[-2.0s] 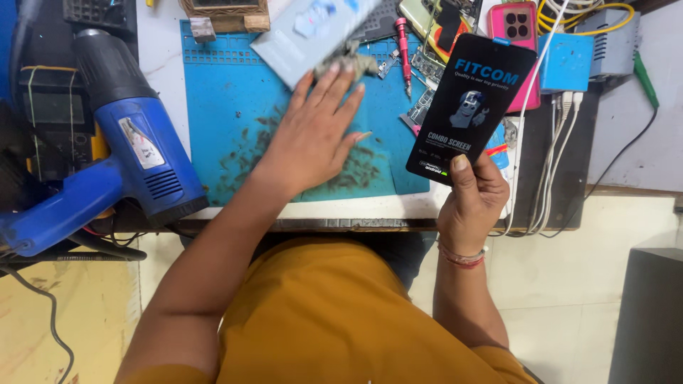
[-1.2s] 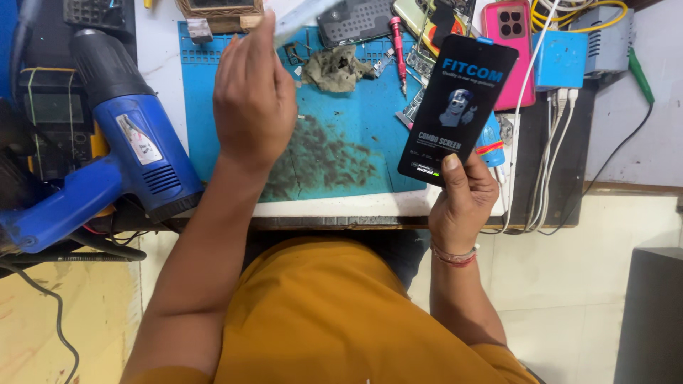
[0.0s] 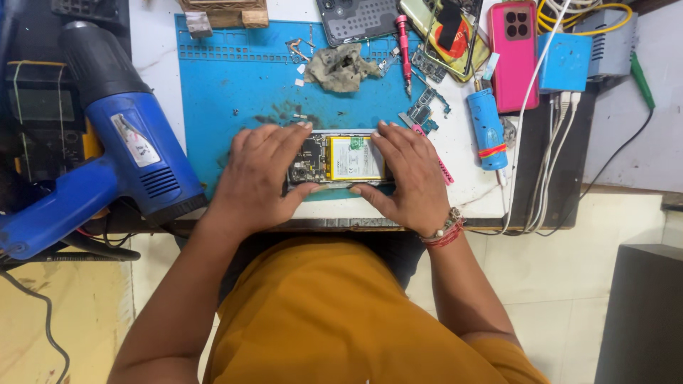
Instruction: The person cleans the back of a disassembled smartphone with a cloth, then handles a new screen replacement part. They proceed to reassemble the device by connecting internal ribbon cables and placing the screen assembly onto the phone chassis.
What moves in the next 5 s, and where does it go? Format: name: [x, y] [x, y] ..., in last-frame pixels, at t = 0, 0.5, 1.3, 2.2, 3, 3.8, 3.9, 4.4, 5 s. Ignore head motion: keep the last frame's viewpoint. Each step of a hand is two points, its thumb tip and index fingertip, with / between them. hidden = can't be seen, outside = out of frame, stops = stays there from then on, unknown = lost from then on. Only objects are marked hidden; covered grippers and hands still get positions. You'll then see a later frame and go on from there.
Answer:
green-edged phone midframe: [452, 32] [452, 32] [452, 32] [452, 32] [482, 31] [369, 132] [368, 135] [356, 136] [412, 94]
left hand: [315, 191]/[306, 125] [329, 193]/[318, 134] [338, 183]/[330, 132] [335, 189]/[318, 125] [333, 193]/[315, 124] [343, 176]/[318, 101] [341, 175]/[318, 101] [336, 178]/[312, 107] [308, 164]/[285, 122]
right hand: [356, 189]/[377, 132] [341, 195]/[367, 132] [334, 178]/[353, 131] [342, 170]/[368, 123] [487, 70]/[495, 53] [434, 140]/[420, 127] [431, 142]/[417, 129] [435, 137]/[407, 133] [427, 90]/[438, 72]

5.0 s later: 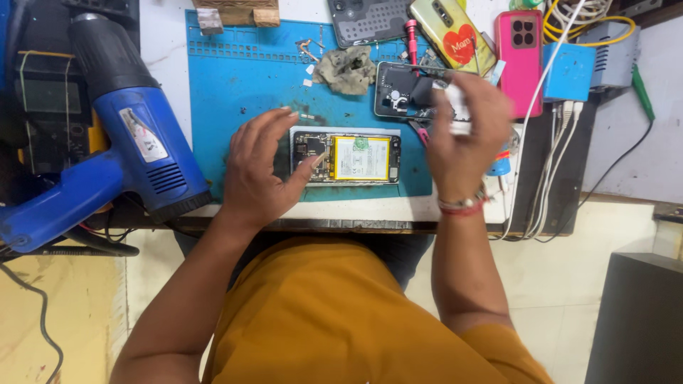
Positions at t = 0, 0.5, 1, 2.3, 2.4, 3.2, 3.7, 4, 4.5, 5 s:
small flex ribbon cable: hidden [309, 51] [320, 72] [341, 165] [342, 175] [341, 163] [342, 169] [334, 172] stops
left hand: [314, 160]/[293, 117] [305, 157]/[292, 125] [290, 125]/[282, 91] [330, 166]/[335, 164] [331, 175]/[336, 172] [331, 191]/[319, 162] [334, 195]/[326, 157] [331, 192]/[324, 158] stops
right hand: [436, 90]/[448, 73] [317, 41]/[315, 22] [332, 66]/[355, 55] [359, 164]/[366, 149] [356, 170]/[363, 155] [360, 156]/[379, 150] [358, 164]/[372, 156] [340, 161]/[376, 114] [343, 164]/[385, 118] [341, 164]/[386, 115]

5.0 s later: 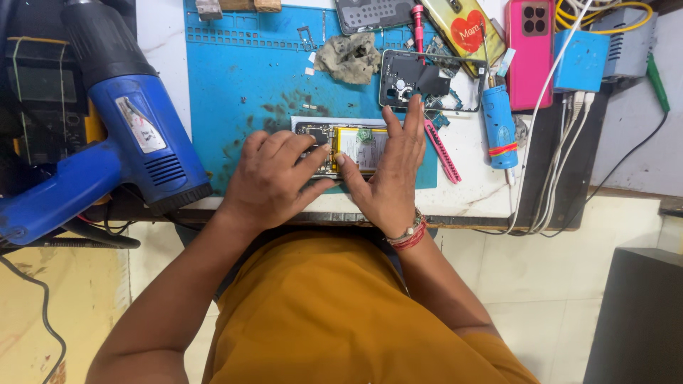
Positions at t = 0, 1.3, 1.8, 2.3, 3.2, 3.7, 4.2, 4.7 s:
phone chassis with battery: [346, 149] [348, 148] [349, 150] [346, 151] [343, 148] [365, 155] [348, 145] [342, 145]
green-edged phone midframe: [430, 81] [430, 81] [432, 82] [348, 72] [249, 140] [263, 168] [307, 174] [312, 174]
left hand: [328, 185]/[323, 150] [329, 183]/[325, 147] [327, 183]/[314, 131] [284, 110]/[302, 56] [158, 120]/[265, 86] [191, 133]/[278, 117] [273, 139]/[316, 123] [280, 136]/[317, 129]
right hand: [342, 156]/[390, 106] [406, 154]/[424, 131] [448, 114]/[447, 105] [397, 90]/[385, 84] [364, 175]/[371, 117] [382, 162]/[383, 156] [374, 159]/[372, 151] [365, 161]/[372, 154]

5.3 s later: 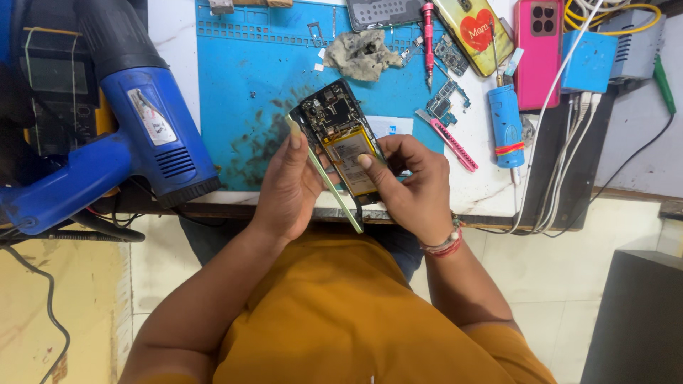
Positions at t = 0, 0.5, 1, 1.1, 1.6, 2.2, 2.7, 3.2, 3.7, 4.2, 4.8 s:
phone chassis with battery: [344, 142] [335, 157] [377, 161] [372, 167] [363, 164] [353, 163] [352, 167] [348, 166] [355, 164] [360, 160] [371, 157]
green-edged phone midframe: [326, 174] [331, 158] [373, 150] [368, 159] [363, 167] [353, 167] [352, 173] [346, 171] [355, 169] [360, 164] [370, 150]
left hand: [293, 137]/[327, 122] [312, 131]/[325, 120] [337, 168]/[314, 101] [344, 169]/[332, 115] [342, 171]/[347, 157] [340, 175]/[344, 158] [337, 180]/[343, 163] [332, 175]/[344, 160] [321, 171]/[345, 162] [321, 166]/[341, 155] [329, 155]/[335, 134]
right hand: [365, 157]/[375, 151] [334, 195]/[349, 159] [404, 151]/[384, 140] [394, 156]/[374, 146] [407, 158]/[409, 125] [358, 177]/[365, 158] [352, 183]/[357, 169] [359, 183]/[356, 166] [375, 171]/[372, 163] [389, 167]/[391, 157] [419, 166]/[426, 153]

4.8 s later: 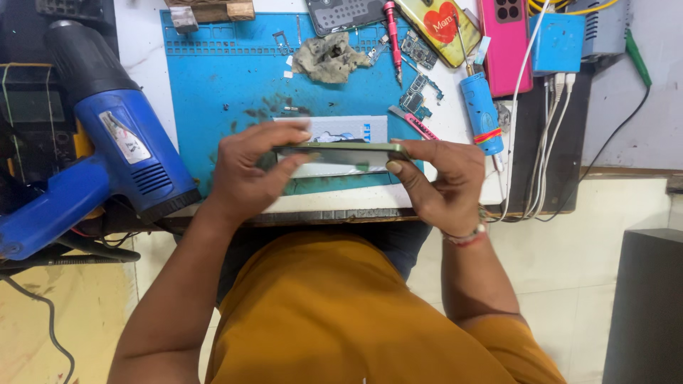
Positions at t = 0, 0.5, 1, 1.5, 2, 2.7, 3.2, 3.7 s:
phone chassis with battery: [339, 155] [346, 155] [328, 147] [336, 146] [339, 165] [310, 135] stops
green-edged phone midframe: [339, 148] [346, 155] [323, 137] [336, 146] [343, 159] [307, 127] stops
left hand: [304, 157]/[307, 136] [323, 156]/[333, 142] [307, 147]/[307, 131] [322, 154]/[325, 138] [305, 142]/[324, 121] [328, 152]/[325, 137] stops
right hand: [393, 160]/[397, 147] [353, 161]/[360, 142] [351, 155]/[354, 128] [359, 160]/[357, 129] [370, 166]/[360, 161] [342, 164]/[361, 156] stops

